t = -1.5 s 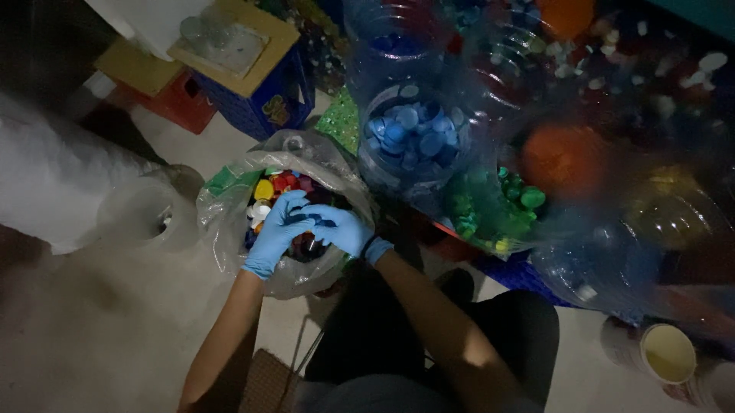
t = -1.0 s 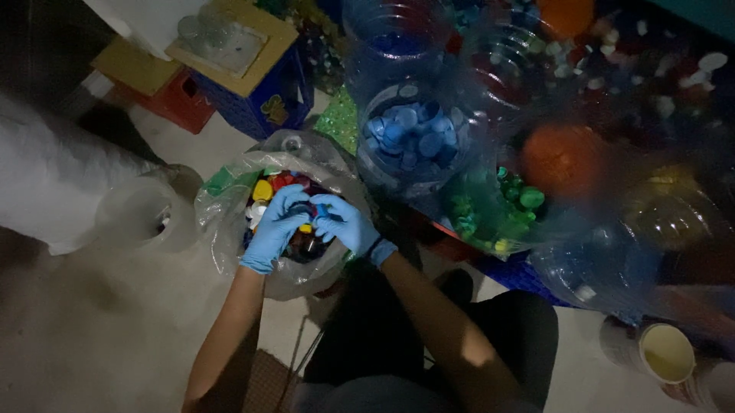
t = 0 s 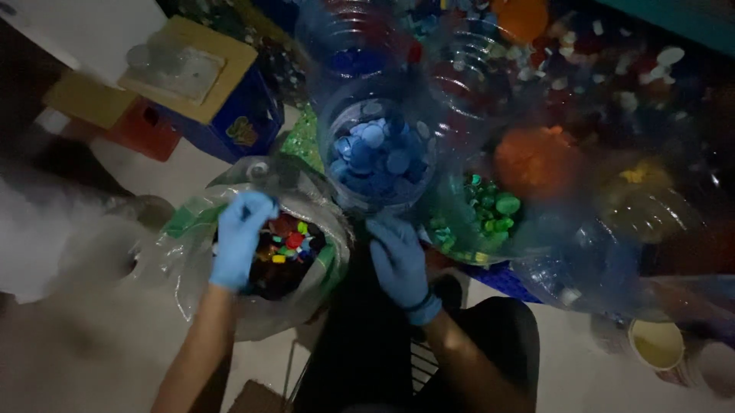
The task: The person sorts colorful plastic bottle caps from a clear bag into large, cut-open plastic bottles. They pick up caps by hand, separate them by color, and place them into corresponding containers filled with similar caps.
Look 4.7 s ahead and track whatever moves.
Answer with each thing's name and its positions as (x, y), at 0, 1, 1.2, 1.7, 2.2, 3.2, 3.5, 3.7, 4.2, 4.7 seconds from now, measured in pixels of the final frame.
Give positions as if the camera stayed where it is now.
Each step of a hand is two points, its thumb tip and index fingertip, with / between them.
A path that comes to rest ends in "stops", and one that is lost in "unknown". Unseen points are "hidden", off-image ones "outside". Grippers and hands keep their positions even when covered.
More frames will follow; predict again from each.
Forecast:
red bottle cap: hidden hidden hidden (290, 246) (292, 244) (506, 59) hidden hidden hidden hidden
left hand: (270, 202)/(269, 200) (257, 167)/(261, 172) (258, 258)/(251, 241) (275, 244)/(275, 239) (282, 241)/(281, 230) (308, 247)/(301, 225) (283, 228)/(275, 207) (271, 226)/(273, 215) (292, 226)/(283, 218) (297, 218)/(296, 208)
right hand: (373, 241)/(371, 219) (350, 275)/(344, 256) (323, 263)/(314, 248) (290, 252)/(286, 235) (289, 250)/(287, 234) (494, 66)/(513, 41) (479, 70)/(494, 45) (408, 123)/(406, 98) (305, 244)/(299, 234) (312, 218)/(311, 200)

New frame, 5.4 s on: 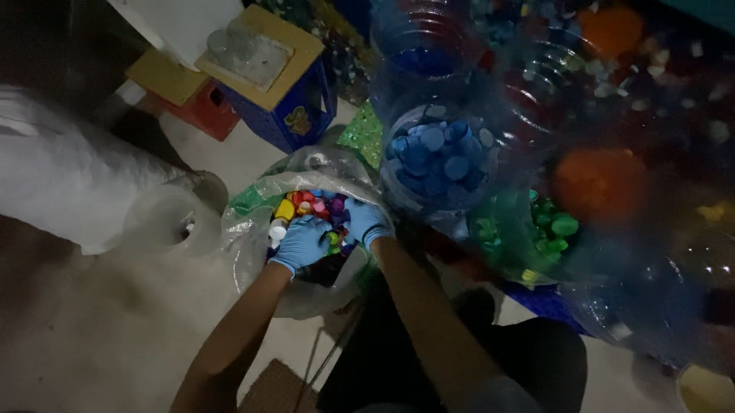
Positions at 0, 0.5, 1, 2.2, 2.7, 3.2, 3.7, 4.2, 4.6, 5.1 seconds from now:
dark blue bottle caps: hidden (339, 221) (342, 213) (326, 144) hidden hidden hidden hidden hidden hidden
left hand: (328, 238)/(330, 228) (335, 221)/(333, 218) (324, 207)/(327, 202) (334, 146)/(326, 132) outside (337, 89)/(348, 97) (309, 257)/(303, 235) (309, 267)/(300, 234) (311, 260)/(310, 247) (299, 276)/(296, 249)
right hand: (343, 222)/(346, 207) (333, 220)/(336, 213) (337, 224)/(339, 205) (345, 247)/(349, 223) (345, 263)/(344, 241) (345, 263)/(343, 241) (356, 229)/(352, 213) (348, 234)/(344, 223) (331, 250)/(320, 236) (329, 250)/(336, 236)

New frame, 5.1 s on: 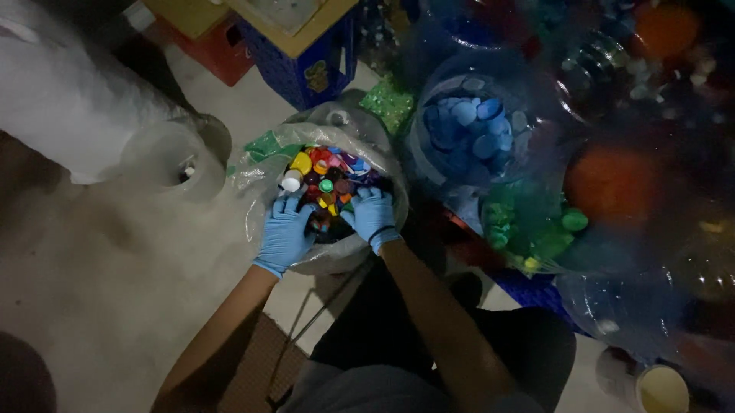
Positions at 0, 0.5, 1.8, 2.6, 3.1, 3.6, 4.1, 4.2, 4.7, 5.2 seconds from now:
red bottle cap: hidden hidden (353, 200) (663, 73) hidden hidden hidden hidden hidden hidden
green bottle cap: hidden hidden (320, 209) (344, 208) (398, 211) (552, 241) hidden hidden hidden hidden
left hand: (313, 234)/(314, 206) (317, 233)/(314, 218) (324, 216)/(327, 196) (344, 213)/(351, 198) (396, 217)/(397, 203) (546, 246)/(553, 224) (634, 219)/(632, 198) (534, 201)/(544, 191) (354, 216)/(343, 201) (360, 220)/(351, 208)
right hand: (343, 214)/(352, 201) (342, 228)/(344, 209) (352, 208)/(359, 187) (637, 86)/(678, 60) (519, 196)/(525, 166) (459, 276)/(461, 263) (460, 271)/(464, 258) (458, 270)/(460, 257) (453, 270)/(454, 259) (451, 269)/(452, 261)

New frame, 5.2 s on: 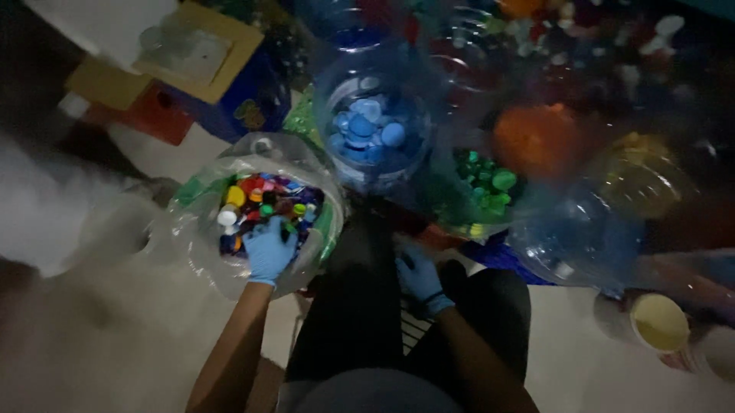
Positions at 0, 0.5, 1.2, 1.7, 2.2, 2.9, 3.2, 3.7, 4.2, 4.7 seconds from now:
left hand: (294, 233)/(283, 225) (480, 177)/(469, 156) (284, 202)/(273, 192) (273, 216)/(266, 213) (277, 220)/(271, 216) (526, 167)/(531, 142) (415, 184)/(417, 167) (273, 245)/(258, 225) (283, 264)/(271, 246) (291, 260)/(284, 242)
right hand: (392, 257)/(394, 249) (397, 259)/(398, 246) (393, 256)/(394, 248) (391, 257)/(393, 246) (394, 257)/(397, 243) (407, 254)/(408, 240) (404, 253)/(403, 239) (312, 232)/(306, 220) (293, 243)/(290, 226) (301, 261)/(291, 238)

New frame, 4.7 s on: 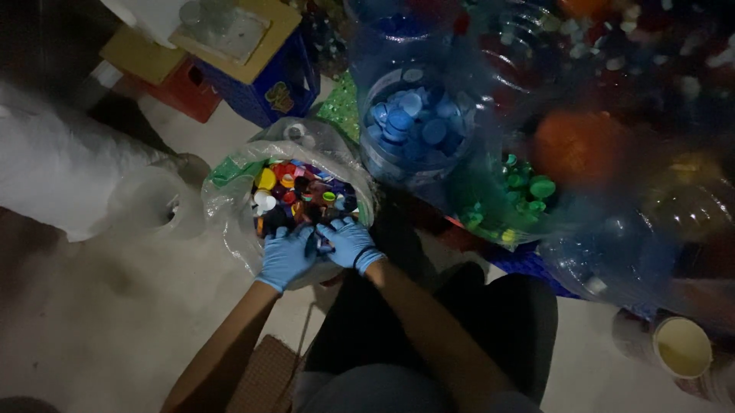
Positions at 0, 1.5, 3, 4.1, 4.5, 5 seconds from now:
light blue bottle cap: hidden (289, 223) (312, 221) (395, 138) hidden hidden
left hand: (317, 250)/(311, 231) (286, 213)/(286, 211) (301, 193)/(321, 196) (305, 249)/(299, 225) (314, 238)/(301, 224) (310, 237)/(303, 223)
right hand: (326, 252)/(318, 227) (322, 234)/(328, 228) (308, 225)/(309, 211) (373, 135)/(385, 132) (366, 141)/(374, 119) (331, 227)/(334, 228)

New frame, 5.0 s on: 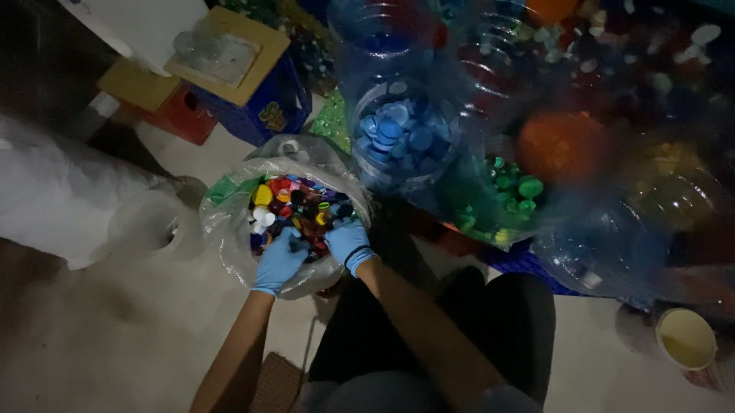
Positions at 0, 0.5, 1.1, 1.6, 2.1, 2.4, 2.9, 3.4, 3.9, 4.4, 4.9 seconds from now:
light blue bottle cap: (299, 243) (312, 224) (372, 132) hidden hidden hidden hidden hidden hidden hidden hidden
pale blue bottle cap: hidden hidden hidden hidden (326, 220) (320, 222) (363, 179) hidden hidden hidden hidden
left hand: (306, 249)/(299, 236) (312, 229)/(307, 219) (320, 209)/(322, 202) (338, 217)/(342, 201) (326, 228)/(322, 219) (322, 228)/(320, 213) (304, 235)/(297, 212) (313, 266)/(298, 228) (283, 243)/(281, 228) (297, 274)/(292, 272) (311, 240)/(311, 224)
right hand: (327, 239)/(331, 240) (319, 232)/(314, 210) (369, 154)/(369, 145) (376, 174)/(371, 157) (344, 232)/(343, 221) (334, 238)/(336, 216) (353, 183)/(362, 174) (337, 196)/(338, 179) (324, 260)/(310, 243) (318, 252)/(314, 233) (319, 246)/(315, 226)

